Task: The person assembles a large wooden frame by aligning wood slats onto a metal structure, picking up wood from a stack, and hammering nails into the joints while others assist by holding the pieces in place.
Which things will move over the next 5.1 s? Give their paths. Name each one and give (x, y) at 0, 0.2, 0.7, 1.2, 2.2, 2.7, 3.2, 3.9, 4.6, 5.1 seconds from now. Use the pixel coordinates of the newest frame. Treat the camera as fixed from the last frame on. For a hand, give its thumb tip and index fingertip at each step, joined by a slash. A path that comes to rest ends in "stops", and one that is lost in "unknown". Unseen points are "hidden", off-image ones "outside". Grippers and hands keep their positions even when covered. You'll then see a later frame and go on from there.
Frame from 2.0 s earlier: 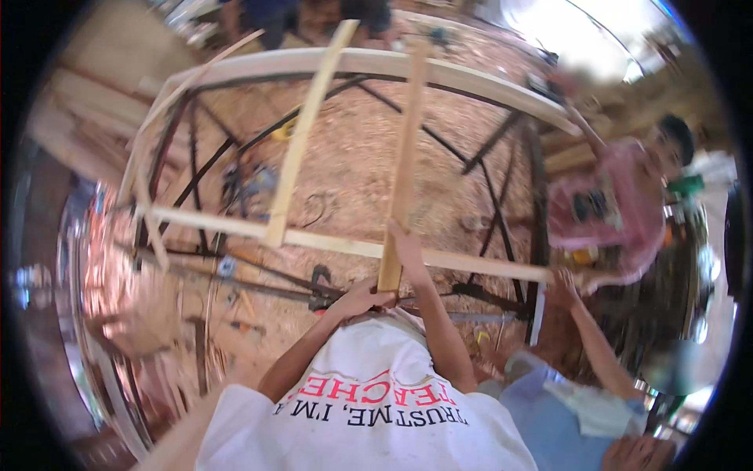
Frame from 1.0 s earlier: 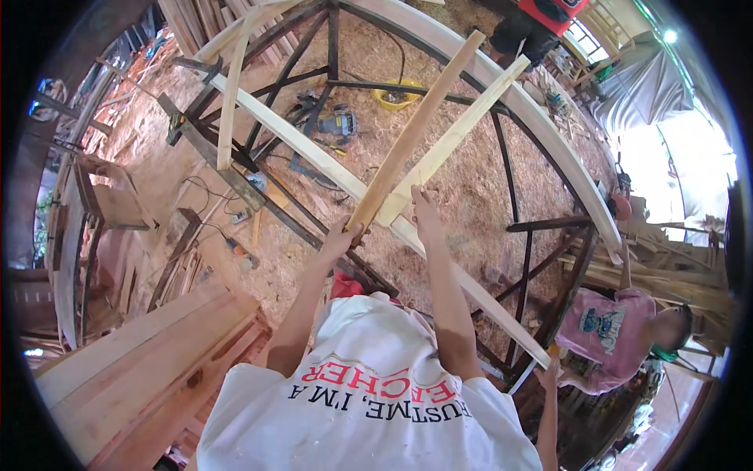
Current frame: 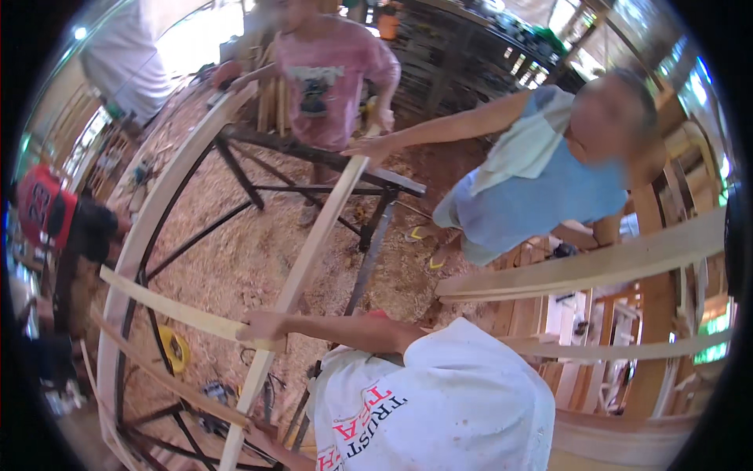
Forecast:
tan-brown wooden slat: (162, 379) (171, 394) (175, 373) (174, 369) (184, 371) (186, 381) (137, 397) (90, 347) (171, 339) (176, 351)
pale yellow wooden slat: (182, 312) (187, 302) (217, 223) (254, 157) (246, 147) stops
left hand: (243, 419)/(245, 418) (246, 416)/(249, 420) (269, 405)/(267, 416) (268, 403)/(267, 414) (265, 409)/(266, 409) (292, 419)/(280, 412) (218, 447)/(195, 448) (180, 421)/(170, 417) (228, 382)/(228, 379) (247, 394)/(240, 387)
right hand: (240, 337)/(245, 333) (255, 331)/(260, 323) (288, 256)/(291, 261) (296, 191)/(301, 200) (275, 328)/(272, 323) (246, 398)/(249, 390) (204, 390)/(206, 387) (156, 374)/(141, 355) (206, 358)/(214, 351) (243, 384)/(247, 376)

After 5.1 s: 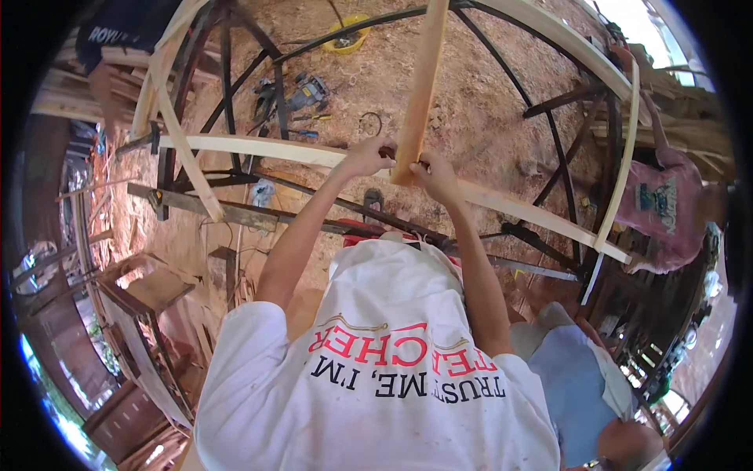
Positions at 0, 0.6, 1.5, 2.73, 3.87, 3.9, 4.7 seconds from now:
tan-brown wooden slat: (426, 68) (425, 67) (427, 56) (423, 68) (427, 47) (430, 47) (430, 54)
left hand: (391, 165)/(395, 154) (384, 175)/(386, 160) (390, 188)/(396, 161) (395, 184)/(395, 157) stops
right hand: (413, 166)/(419, 167) (407, 168)/(417, 153) (413, 190)/(421, 150) (409, 182)/(419, 151) (417, 133)/(415, 129) (417, 132)/(415, 129) (415, 145)/(414, 140)

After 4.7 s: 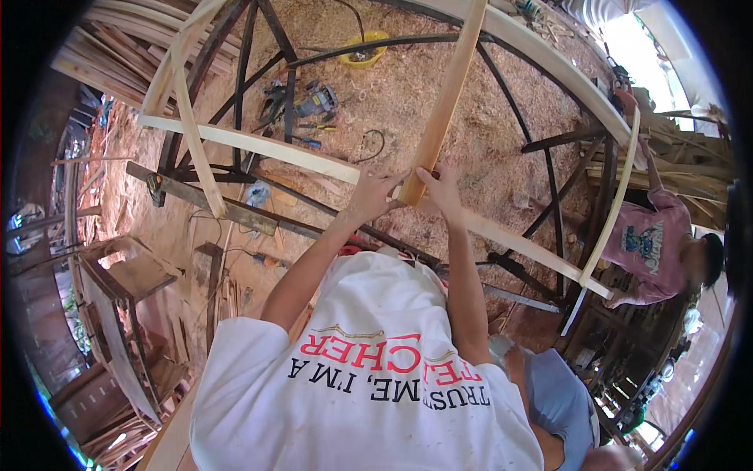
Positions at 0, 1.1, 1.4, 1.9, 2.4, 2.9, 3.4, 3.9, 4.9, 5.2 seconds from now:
left hand: (404, 207)/(409, 170) (405, 209)/(408, 170) (408, 210)/(418, 177) (408, 207)/(417, 176) (406, 204)/(410, 171) (438, 207)/(433, 194) (397, 220)/(399, 215) (315, 249)/(318, 245) (167, 308)/(168, 304) (106, 244)/(107, 241)
right hand: (422, 170)/(421, 165) (419, 174)/(419, 170) (419, 174)/(419, 173) (416, 175)/(418, 172) (468, 168)/(448, 169) (478, 192)/(441, 179) (403, 231)/(398, 227) (320, 260)/(325, 266) (140, 188)/(138, 172) (140, 171)/(146, 153)

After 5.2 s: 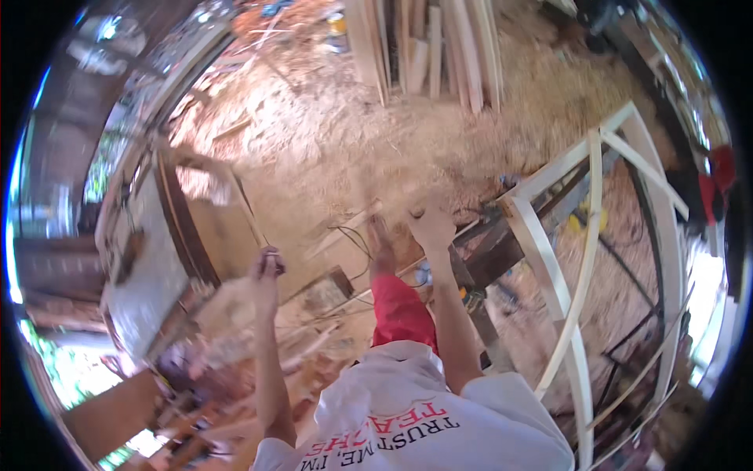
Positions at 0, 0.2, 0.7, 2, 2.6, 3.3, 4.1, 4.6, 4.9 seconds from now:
left hand: (270, 255)/(275, 250) (306, 207)/(312, 208) (347, 122)/(352, 124) (562, 42)/(562, 43) (577, 57)/(575, 58) (616, 152)/(618, 154) (625, 162)/(625, 163) stops
right hand: (409, 207)/(433, 191) (405, 222)/(424, 216) (405, 220)/(429, 212) (592, 74)/(591, 73) (613, 143)/(613, 141) (581, 223)/(577, 225) (578, 226)/(577, 235) (576, 221)/(574, 223) (575, 221)/(572, 222)

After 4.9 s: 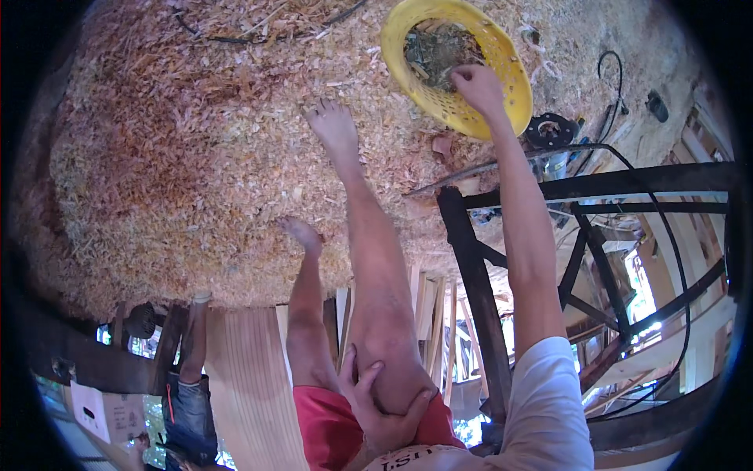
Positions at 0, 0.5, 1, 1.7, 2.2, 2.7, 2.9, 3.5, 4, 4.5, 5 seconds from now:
right hand: (456, 72)/(454, 67) (442, 39)/(455, 41) (471, 53)/(473, 50) (459, 43)/(464, 46) (495, 50)/(484, 51) (450, 39)/(459, 43) (458, 44)/(466, 42) (466, 55)/(468, 43) (481, 50)/(472, 47) (487, 47)/(477, 41) (462, 63)/(474, 65)

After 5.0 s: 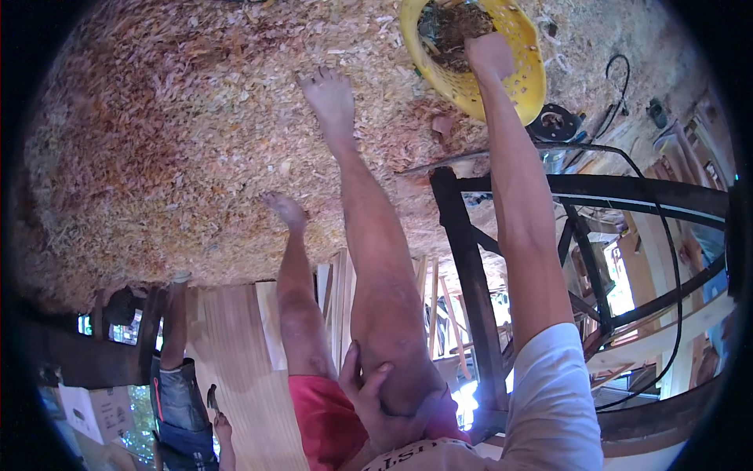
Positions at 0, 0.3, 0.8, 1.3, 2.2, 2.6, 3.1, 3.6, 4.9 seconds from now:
handful of small nails: hidden hidden (497, 66) (482, 41) (490, 30) (462, 30) (499, 165) outside outside
right hand: (472, 43)/(484, 46) (473, 36)/(481, 39) (496, 57)/(495, 59) (475, 35)/(472, 42) (485, 28)/(474, 31) (454, 26)/(461, 30) (522, 140)/(522, 140) outside outside

